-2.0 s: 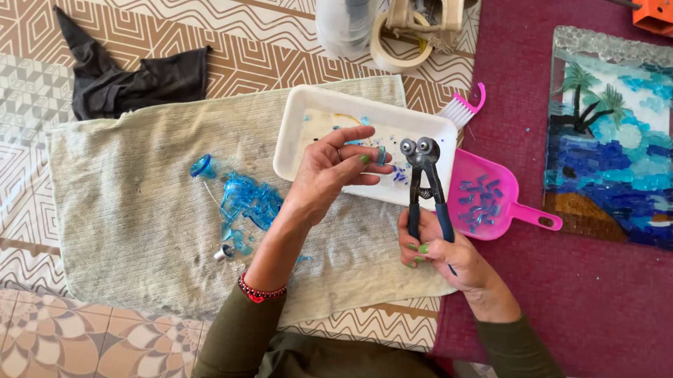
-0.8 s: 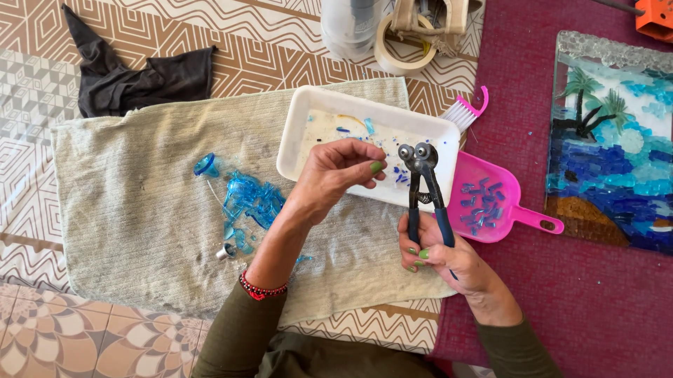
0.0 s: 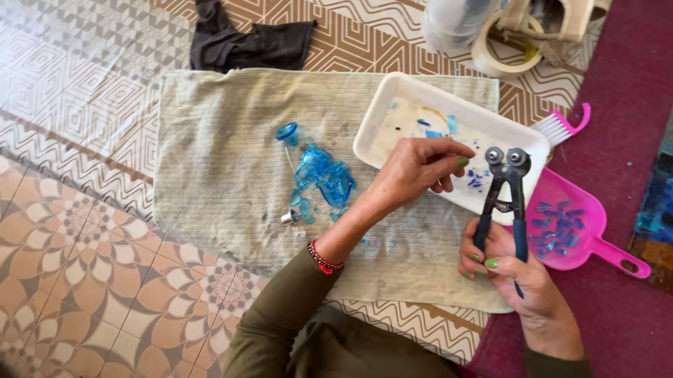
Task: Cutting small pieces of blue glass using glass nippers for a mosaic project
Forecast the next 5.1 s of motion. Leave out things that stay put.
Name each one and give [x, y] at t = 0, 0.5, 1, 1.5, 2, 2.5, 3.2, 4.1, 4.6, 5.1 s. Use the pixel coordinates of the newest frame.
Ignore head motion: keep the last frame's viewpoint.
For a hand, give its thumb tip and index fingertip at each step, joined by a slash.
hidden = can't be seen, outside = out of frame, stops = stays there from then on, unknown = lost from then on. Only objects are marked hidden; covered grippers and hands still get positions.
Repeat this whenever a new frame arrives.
wheeled glass nippers with blue handles: [506, 201] [497, 201] [479, 209] [470, 213] [466, 214] [483, 206] [485, 205] [480, 208] [478, 210] [473, 211]
left hand: [459, 161]/[474, 159] [455, 158]/[458, 137] [451, 170]/[454, 162] [443, 175]/[454, 159] [439, 176]/[453, 157] [451, 165]/[462, 152] [461, 169]/[465, 154] [461, 174]/[456, 161] [459, 176]/[458, 164] [456, 178]/[464, 161]
right hand: [492, 263]/[467, 235] [484, 272]/[460, 233] [471, 277]/[454, 245] [468, 278]/[450, 252] [470, 269]/[453, 255] [475, 260]/[462, 248] [473, 260]/[461, 242] [470, 267]/[457, 245] [467, 270]/[454, 243] [463, 262]/[454, 248]

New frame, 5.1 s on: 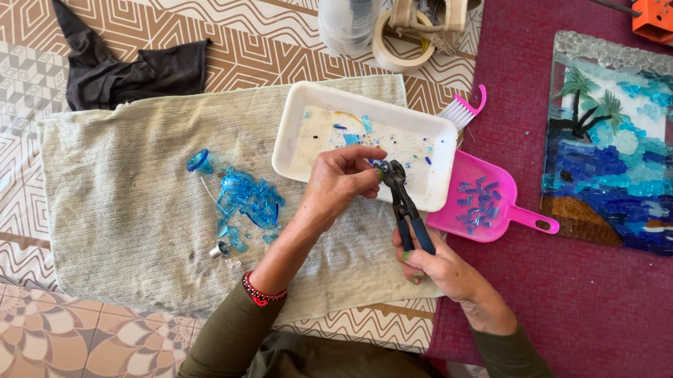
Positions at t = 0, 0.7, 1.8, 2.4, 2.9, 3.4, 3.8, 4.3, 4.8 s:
wheeled glass nippers with blue handles: [404, 204] [403, 204] [411, 199] [416, 196] [416, 196] [409, 204] stops
left hand: [380, 176]/[384, 158] [379, 176]/[383, 162] [384, 169]/[380, 157] [383, 157]/[383, 154] stops
right hand: [404, 255]/[393, 243] [406, 259]/[395, 247] [412, 258]/[395, 238] [413, 256]/[397, 235] [414, 257]/[397, 235] [413, 269]/[392, 240] [412, 271]/[389, 236] [412, 270]/[389, 235] [413, 265]/[393, 236]

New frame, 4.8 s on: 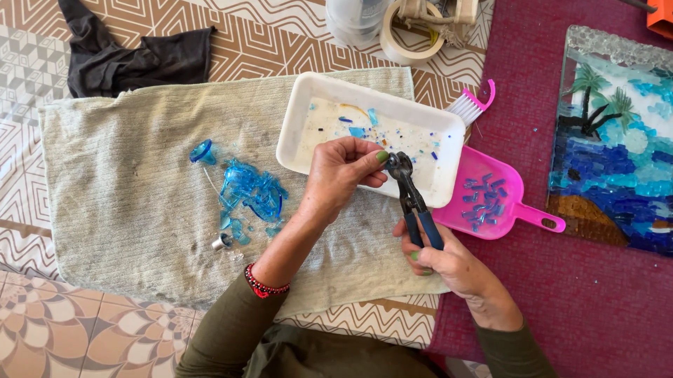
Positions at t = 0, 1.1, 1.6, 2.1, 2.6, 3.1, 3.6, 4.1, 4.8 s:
wheeled glass nippers with blue handles: [410, 196] [387, 195] [398, 190] [432, 168] [418, 115] [442, 115] [443, 112] [428, 181] [409, 201]
small blue glass piece: [388, 161] hidden [374, 154] [373, 153] [377, 155] [397, 153] [397, 156] [389, 149] [382, 159]
left hand: [386, 154]/[382, 155] [366, 122]/[399, 129] [350, 118]/[399, 114] [316, 119]/[391, 99] [324, 128]/[389, 99] [379, 152]/[393, 108] [393, 154]/[398, 141] [383, 141]/[388, 140] [376, 154]/[380, 153]
right hand: [416, 261]/[396, 231] [371, 245]/[373, 243] [381, 243]/[386, 237] [405, 225]/[409, 209] [376, 166]/[402, 153] [400, 165]/[421, 150] [398, 164]/[415, 152] [423, 237]/[407, 221] [417, 261]/[394, 239]

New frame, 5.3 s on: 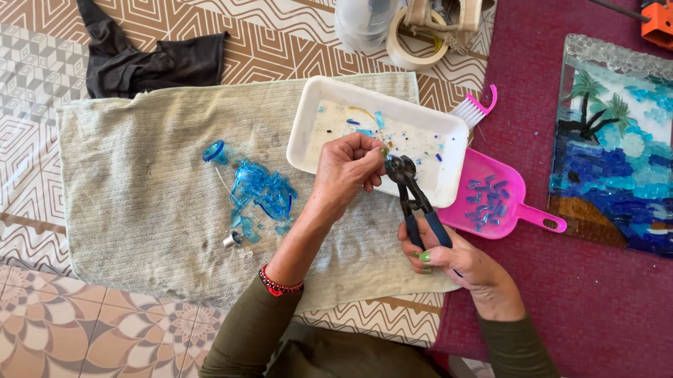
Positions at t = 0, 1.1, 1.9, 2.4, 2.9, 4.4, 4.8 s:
wheeled glass nippers with blue handles: [414, 198] [416, 199] [415, 199] [418, 199] [416, 199] [434, 187] [434, 186]
left hand: [382, 153]/[386, 152] [385, 153]/[388, 153] [386, 152]/[389, 152] [388, 153]/[391, 151] [387, 151]/[390, 151] [386, 144]/[389, 139] [390, 149]/[394, 133]
right hand: [422, 259]/[400, 236] [427, 261]/[397, 236] [427, 256]/[398, 234] [430, 260]/[394, 231] [428, 259]/[392, 231] [437, 244]/[409, 223] [436, 244]/[409, 221]

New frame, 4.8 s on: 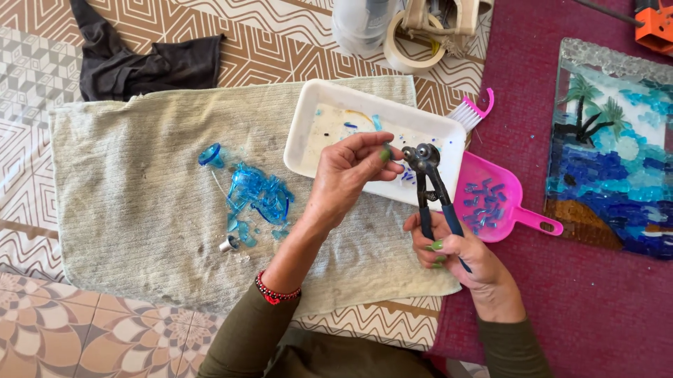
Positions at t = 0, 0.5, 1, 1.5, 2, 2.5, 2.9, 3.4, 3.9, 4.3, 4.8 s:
wheeled glass nippers with blue handles: [432, 189] [431, 189] [423, 196] [421, 197] [422, 197] [421, 199] [429, 193] [488, 183] [556, 204] [538, 195] [499, 192]
small blue glass piece: [387, 150] [393, 154] [400, 158] [400, 161] [400, 163] [399, 165] [405, 160] [408, 162] hidden hidden hidden
light blue glass shard: [376, 123] [376, 123] [376, 123] [376, 123] [376, 123] [376, 123] [376, 123] [376, 123] [376, 123] [376, 123] [386, 141]
left hand: [388, 152]/[392, 136] [396, 162]/[394, 142] [400, 165]/[397, 155] [397, 167]/[395, 160] [396, 170]/[396, 162] [395, 171]/[395, 164] [401, 170]/[402, 158] [407, 174]/[407, 155] [481, 204]/[491, 192] [363, 110]/[364, 112] [367, 118]/[359, 123]
right hand: [435, 247]/[407, 224] [432, 247]/[405, 222] [428, 254]/[398, 227] [426, 256]/[398, 228] [423, 258]/[401, 235] [419, 256]/[407, 240] [427, 249]/[414, 234] [471, 246]/[454, 219] [525, 268]/[508, 242] [513, 262]/[493, 237] [483, 261]/[459, 224]

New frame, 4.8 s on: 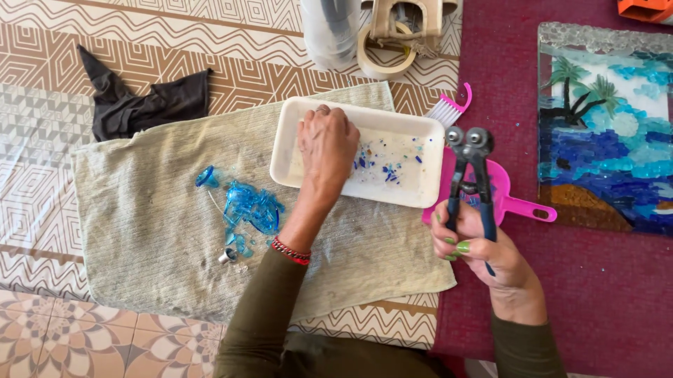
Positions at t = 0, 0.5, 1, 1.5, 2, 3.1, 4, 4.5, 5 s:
wheeled glass nippers with blue handles: [470, 184] [438, 186] [427, 190] [415, 196] [410, 198] [407, 198] [407, 200] [402, 201] [382, 190]
light blue glass shard: [361, 146] [369, 167] [374, 160] [368, 159] [376, 165] [382, 165] [382, 166] [379, 166] hidden
left hand: [347, 127]/[341, 132] [370, 159]/[371, 161] [367, 164]/[368, 161] [373, 166]/[370, 154] [372, 166]/[371, 156] [380, 170]/[377, 164] [381, 171]/[379, 167] [381, 166]/[373, 150] [354, 137]/[376, 133]
right hand: [460, 253]/[437, 219] [434, 253]/[412, 223] [428, 253]/[407, 226] [419, 257]/[399, 232] [416, 256]/[394, 232] [411, 263]/[387, 232] [412, 260]/[392, 236] [410, 258]/[389, 242] [374, 231]/[362, 229]

